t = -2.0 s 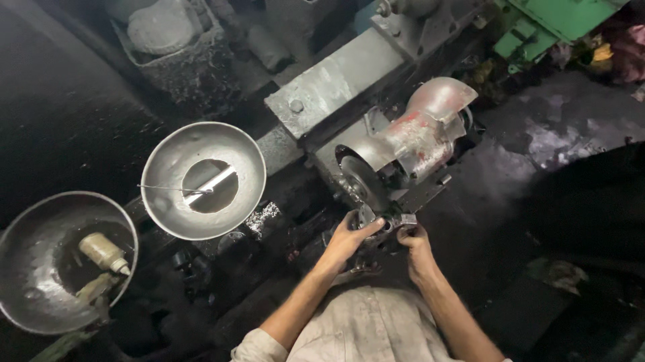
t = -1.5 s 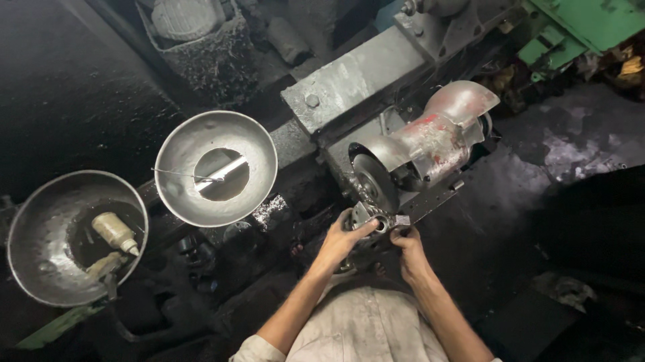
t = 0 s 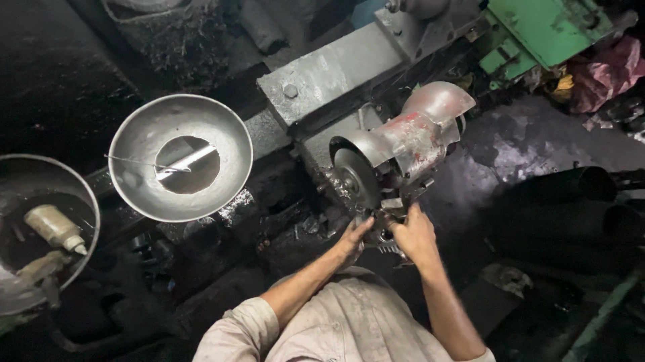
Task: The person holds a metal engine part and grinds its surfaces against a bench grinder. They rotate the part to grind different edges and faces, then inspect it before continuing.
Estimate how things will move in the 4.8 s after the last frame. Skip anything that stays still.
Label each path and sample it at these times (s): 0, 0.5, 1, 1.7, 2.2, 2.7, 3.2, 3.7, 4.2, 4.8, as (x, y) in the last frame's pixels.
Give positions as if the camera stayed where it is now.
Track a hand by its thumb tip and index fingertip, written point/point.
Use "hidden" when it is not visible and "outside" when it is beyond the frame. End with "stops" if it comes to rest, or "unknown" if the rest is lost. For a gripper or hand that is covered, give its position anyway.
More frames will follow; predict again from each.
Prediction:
finned metal engine cylinder head with pipe: (387, 227) (385, 230) (392, 225) (381, 228) (371, 233) (346, 223) (365, 235) (378, 242) (385, 235) (382, 237)
left hand: (370, 221)/(375, 215) (369, 217)/(378, 215) (379, 219)/(379, 207) (367, 225)/(366, 215) (370, 264)/(345, 218) (362, 244)/(327, 218) (371, 257)/(350, 219) (371, 236)/(353, 222) (381, 235)/(362, 218) (384, 259)/(366, 222)
right hand: (388, 218)/(405, 206) (388, 210)/(396, 201) (397, 215)/(414, 196) (387, 227)/(399, 210) (390, 245)/(387, 221) (369, 226)/(354, 220) (386, 242)/(378, 231) (383, 223)/(383, 215) (394, 229)/(389, 220) (399, 242)/(394, 233)

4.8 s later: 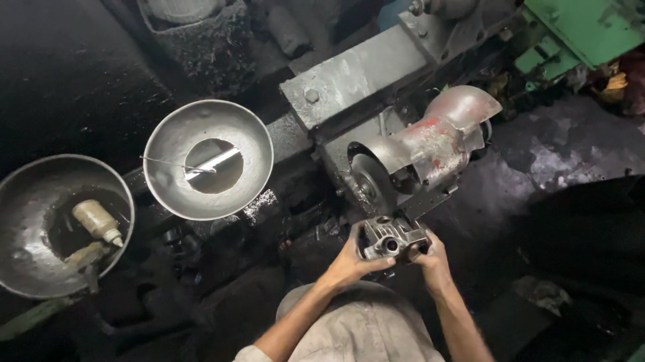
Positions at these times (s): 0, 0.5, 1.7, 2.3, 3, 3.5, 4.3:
finned metal engine cylinder head with pipe: (393, 239) (395, 234) (396, 239) (381, 240) (375, 261) (376, 240) (392, 241)
left hand: (392, 261)/(377, 223) (391, 227)/(379, 220) (388, 251)/(372, 218) (369, 222)/(365, 223) (366, 239)/(371, 246) (363, 213)/(378, 222) (386, 232)/(385, 232)
right hand: (411, 246)/(408, 237) (412, 230)/(410, 224) (416, 252)/(415, 245) (396, 236)/(387, 234) (389, 265)/(386, 240) (382, 240)/(395, 226) (413, 231)/(405, 218)

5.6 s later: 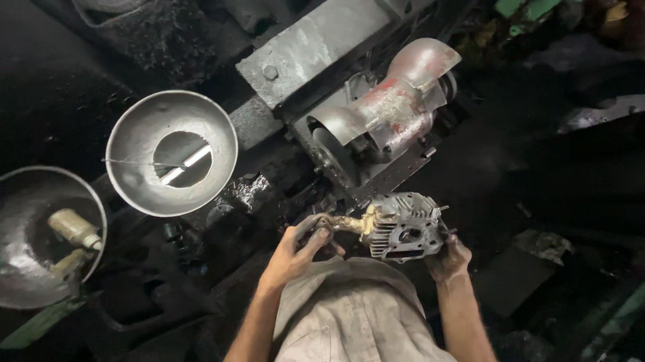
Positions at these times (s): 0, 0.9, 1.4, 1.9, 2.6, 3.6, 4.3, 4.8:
finned metal engine cylinder head with pipe: (403, 227) (383, 211) (433, 226) (393, 219) (390, 219) (408, 218) (389, 215) (386, 223)
left hand: (327, 231)/(335, 222) (322, 173)/(317, 178) (327, 217)/(330, 210) (320, 217)/(320, 196) (324, 185)/(326, 181) (328, 216)/(327, 200) (320, 205)/(323, 193) (308, 238)/(316, 205)
right hand: (453, 238)/(429, 217) (401, 195)/(383, 197) (506, 212)/(460, 198) (443, 217)/(411, 203) (420, 204)/(404, 203) (459, 217)/(439, 210) (422, 210)/(409, 204) (419, 214)/(410, 197)

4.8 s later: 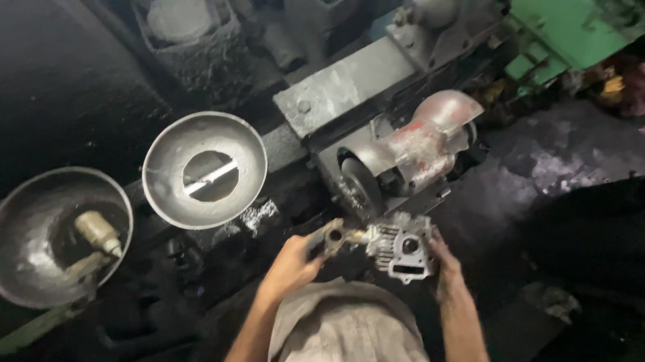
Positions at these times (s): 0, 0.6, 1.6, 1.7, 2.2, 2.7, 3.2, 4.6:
finned metal engine cylinder head with pipe: (402, 246) (399, 243) (408, 228) (412, 227) (410, 251) (399, 247) (400, 233) (386, 252)
left hand: (327, 253)/(338, 222) (340, 215)/(341, 210) (338, 218)/(341, 219) (338, 218)/(341, 221) (329, 231)/(346, 227) (330, 218)/(340, 214) (331, 215)/(335, 211) (313, 256)/(325, 245)
right hand: (434, 242)/(425, 225) (436, 239)/(423, 231) (440, 246)/(445, 243) (445, 248)/(455, 238) (464, 228)/(417, 218) (414, 254)/(432, 220) (410, 250)/(435, 222) (402, 259)/(415, 228)

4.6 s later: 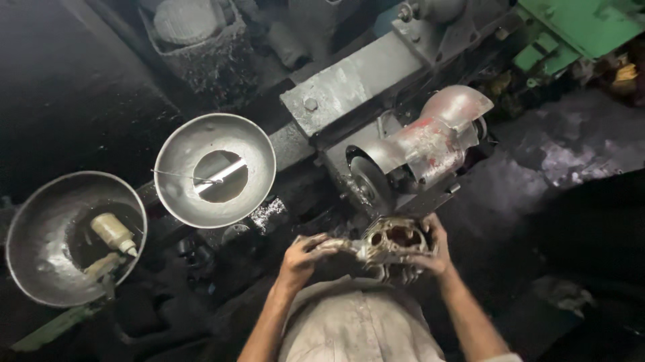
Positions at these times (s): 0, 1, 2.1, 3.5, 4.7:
finned metal engine cylinder head with pipe: (393, 246) (371, 242) (356, 239) (395, 247) (408, 269)
left hand: (320, 252)/(331, 241) (344, 221)/(372, 228) (347, 250)/(346, 241) (376, 243)/(370, 226) (387, 282)/(379, 244)
right hand: (409, 254)/(422, 222) (402, 236)/(391, 223) (384, 236)/(376, 225) (428, 235)/(403, 226) (456, 263)/(428, 247)

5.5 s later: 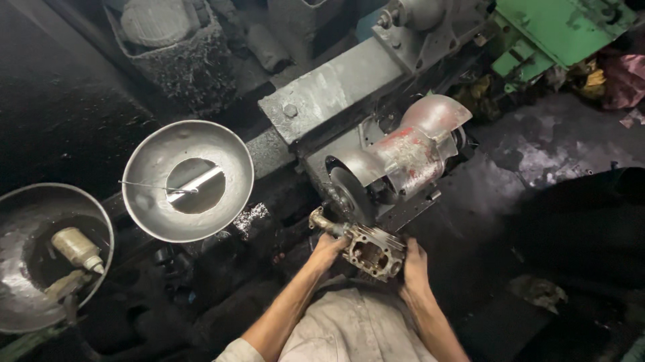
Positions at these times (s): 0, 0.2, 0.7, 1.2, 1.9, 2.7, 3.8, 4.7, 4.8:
finned metal engine cylinder head with pipe: (374, 251) (371, 250) (360, 246) (363, 255) (352, 241) (353, 248) (357, 255) (378, 269) (371, 268)
left hand: (351, 234)/(353, 236) (349, 233)/(355, 235) (336, 229)/(342, 222) (334, 232)/(352, 230) (322, 219)/(348, 219) (320, 226)/(348, 223) (334, 271)/(326, 264) (348, 294)/(342, 254) (346, 288)/(337, 249)
right hand: (411, 238)/(395, 236) (405, 237)/(394, 236) (393, 231)/(382, 231) (389, 274)/(383, 244) (381, 265)/(367, 226) (369, 272)/(362, 240) (373, 265)/(374, 223) (391, 301)/(401, 239) (384, 289)/(391, 239)

